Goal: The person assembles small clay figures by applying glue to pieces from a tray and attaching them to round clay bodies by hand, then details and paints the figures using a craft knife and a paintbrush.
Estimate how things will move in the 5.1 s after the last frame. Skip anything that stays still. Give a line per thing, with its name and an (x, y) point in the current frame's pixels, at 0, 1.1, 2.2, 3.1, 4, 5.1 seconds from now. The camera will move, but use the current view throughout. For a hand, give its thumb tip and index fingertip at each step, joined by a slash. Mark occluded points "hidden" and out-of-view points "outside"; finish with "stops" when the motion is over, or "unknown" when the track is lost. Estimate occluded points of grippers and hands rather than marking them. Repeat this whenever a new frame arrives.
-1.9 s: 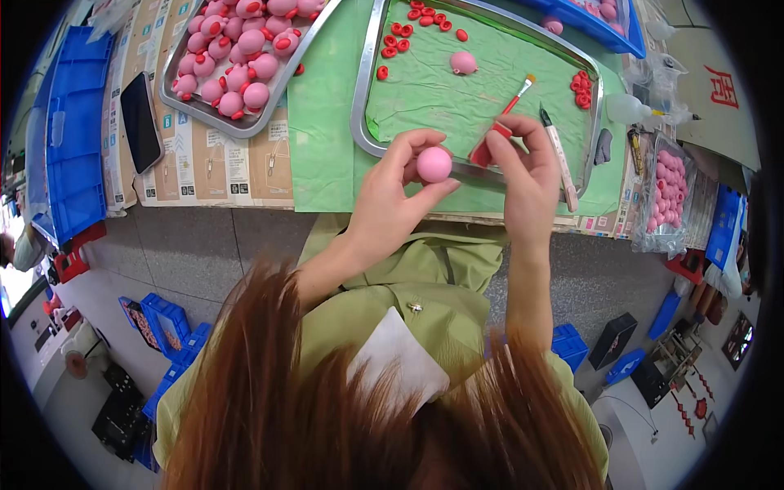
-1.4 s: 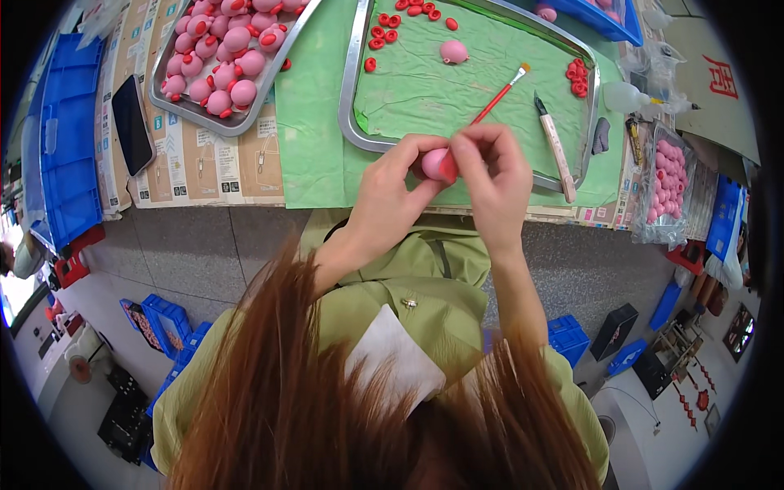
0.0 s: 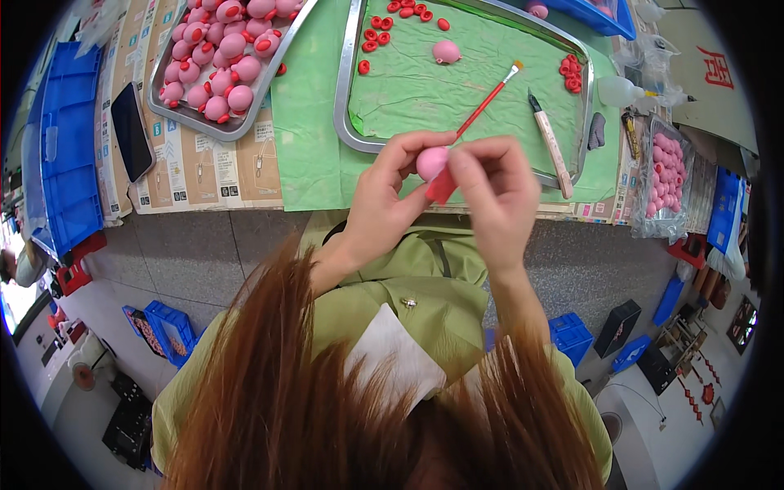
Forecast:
red sanding strip: (442, 185) (454, 172) (457, 169) (460, 165) (460, 159) (465, 164)
right hand: (467, 148)/(469, 147) (468, 143)/(475, 142) (465, 145)/(476, 146) (463, 146)/(472, 147) (468, 130)/(478, 136) (469, 134)/(479, 140)

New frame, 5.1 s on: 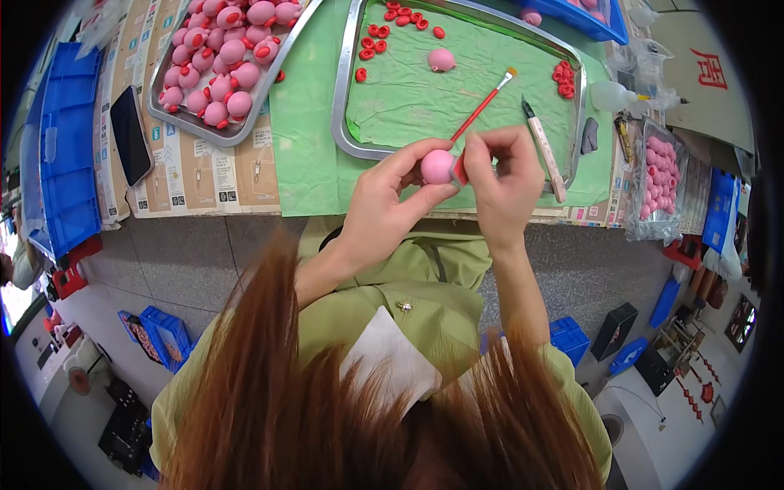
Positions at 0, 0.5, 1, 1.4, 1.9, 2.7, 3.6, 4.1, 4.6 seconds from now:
round pink figure body: (437, 167) (438, 167) (430, 166) (408, 164) (422, 161) stops
red sanding strip: (461, 169) (449, 182) (446, 176) (445, 130) stops
red-handled paintbrush: (481, 107) (481, 107) (481, 107) (486, 103) (513, 110) (515, 175) (516, 172) (519, 174) (514, 178)
left hand: (443, 188)/(444, 143) (449, 189)/(448, 145) (438, 192)/(445, 140) (416, 184)/(421, 138) (429, 181)/(431, 135) (436, 181)/(432, 143) (440, 177)/(432, 143) (443, 176)/(434, 142) (433, 178)/(433, 144)
right hand: (465, 140)/(474, 146) (460, 148)/(468, 152) (456, 138)/(467, 144) (487, 102)/(484, 107) (508, 100)/(515, 84) (476, 159)/(476, 163) (466, 170)/(465, 171) (476, 160)/(475, 164) (474, 159)/(471, 163)

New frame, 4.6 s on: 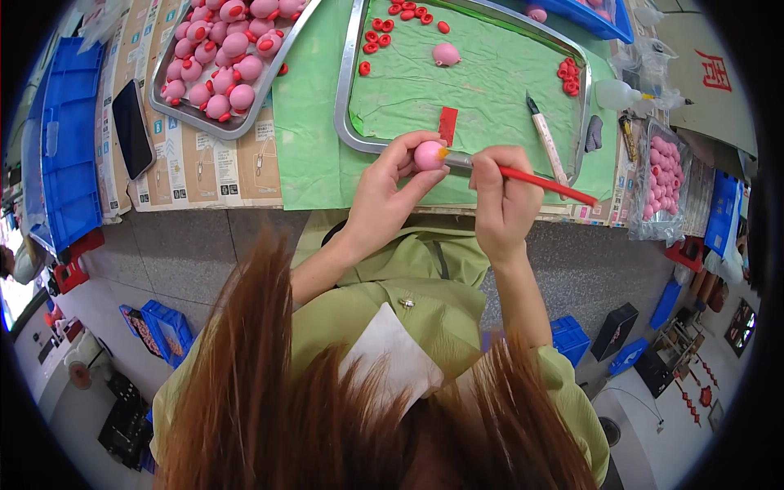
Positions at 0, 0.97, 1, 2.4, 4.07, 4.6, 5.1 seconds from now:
round pink figure body: (429, 156) (442, 173) (442, 176) (425, 168) (439, 96) stops
red-handled paintbrush: (518, 174) (572, 201) (556, 209) (560, 179) (507, 128) stops
glue bottle with yellow nozzle: (616, 94) (616, 94) (616, 94) (616, 94) (582, 151) (548, 192) (533, 189)
small red foot piece: hidden hidden hidden hidden (435, 124) (427, 139) (426, 142)
left hand: (436, 173)/(436, 139) (426, 191)/(448, 146) (425, 191)/(450, 147) (440, 187)/(432, 151) (420, 125)/(429, 107) (409, 136)/(425, 122) (403, 136)/(424, 130)
right hand: (478, 154)/(474, 158) (548, 169)/(547, 166) (540, 175)/(538, 173) (531, 155)/(533, 141) (587, 154)/(589, 128) (519, 215)/(565, 175) (503, 209)/(549, 179)

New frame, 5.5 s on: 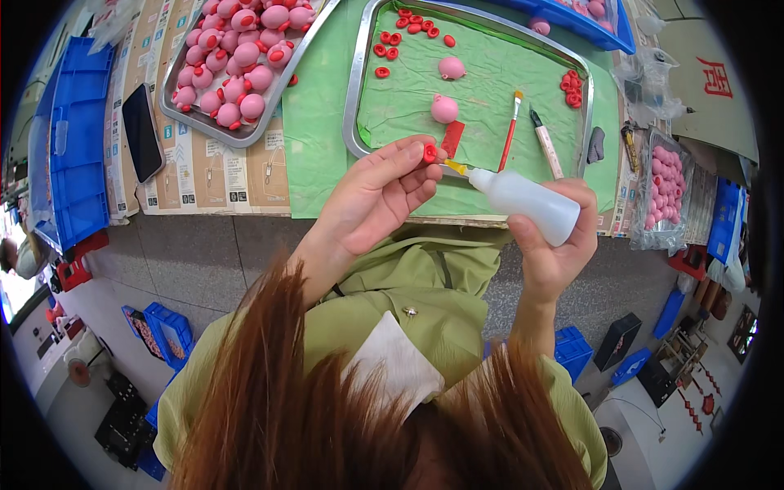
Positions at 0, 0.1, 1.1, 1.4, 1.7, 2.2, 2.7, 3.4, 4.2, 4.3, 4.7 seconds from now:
round pink figure body: (445, 109) (445, 109) (445, 109) (445, 109) (447, 105) (465, 155) (462, 174) (472, 178) (434, 139) (429, 134) (412, 118)
glue bottle with yellow nozzle: (528, 203) (525, 205) (620, 111) (619, 108) (619, 108) (619, 108) (619, 108) (619, 108) (616, 107) (613, 105) (619, 159)
small red foot piece: (430, 153) (430, 153) (398, 136) (385, 132) (400, 131) (439, 152) (443, 167) hidden hidden hidden hidden
left hand: (410, 147)/(429, 143) (410, 147)/(429, 143) (380, 139)/(396, 123) (373, 137)/(385, 120) (386, 137)/(399, 121) (432, 162)/(440, 142) (440, 179)/(439, 164) (445, 155)/(484, 173) (559, 87)/(565, 75) (562, 83)/(567, 76) (558, 111)/(556, 106)
right hand: (501, 219)/(546, 192) (499, 222)/(543, 195) (612, 106)/(631, 105) (553, 127)/(572, 111) (443, 118)/(455, 91) (460, 175)/(475, 132) (450, 194)/(468, 158) (466, 197)/(484, 160) (606, 109)/(634, 107) (599, 106)/(619, 101) (608, 160)/(611, 133)

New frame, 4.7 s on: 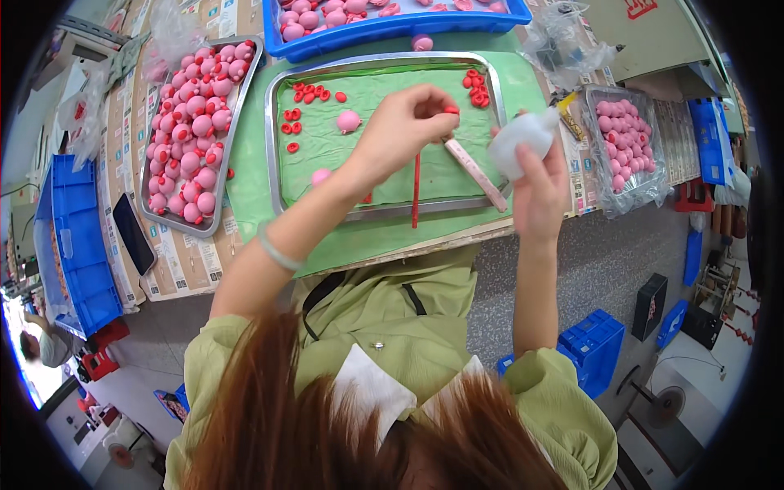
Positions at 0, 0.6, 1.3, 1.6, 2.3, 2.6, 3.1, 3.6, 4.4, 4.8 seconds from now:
round pink figure body: (322, 178) (322, 178) (322, 178) (322, 178) (322, 178) (322, 178) (322, 178) (322, 178) (364, 195) (361, 211)
glue bottle with yellow nozzle: (523, 142) (431, 203) (436, 217) (423, 235) (421, 235) (423, 238) (531, 111) (532, 85) stops
small red foot piece: hidden hidden hidden hidden hidden hidden (327, 193) (327, 193) (372, 177) (371, 194)
small red foot piece: (451, 111) (350, 210) (349, 207) (349, 208) (346, 207) (337, 207) (322, 206) (292, 203) (343, 200) (349, 214)
left hand: (453, 121)/(453, 116) (351, 213)/(360, 205) (333, 208)/(348, 191) stops
right hand: (520, 147)/(522, 116) (434, 219)/(444, 181) (432, 235)/(464, 195) (419, 256)/(459, 212) (408, 253)/(444, 217) (407, 256)/(443, 220) (531, 113)/(558, 105) (454, 129)/(461, 110) (366, 212)/(366, 172) (365, 226)/(371, 185)

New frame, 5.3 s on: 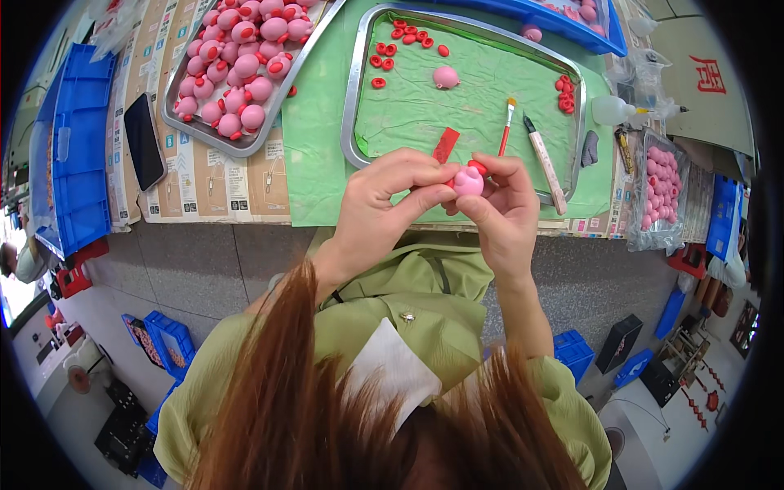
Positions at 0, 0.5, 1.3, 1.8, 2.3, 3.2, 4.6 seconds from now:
round pink figure body: (468, 181) (473, 182) (466, 183) (449, 163) hidden hidden hidden
small red foot piece: (450, 184) (453, 180) (466, 203) (454, 186) hidden hidden hidden
left hand: (446, 195)/(455, 173) (447, 167)/(484, 174) (471, 215)/(471, 155) (455, 189)/(450, 139) (313, 18)/outside outside (466, 197)/(473, 147)
right hand: (462, 198)/(474, 158) (459, 199)/(484, 157) (468, 206)/(495, 167) (460, 203)/(481, 162) (486, 196)/(498, 175) (538, 197)/(544, 183) (517, 188)/(530, 161)

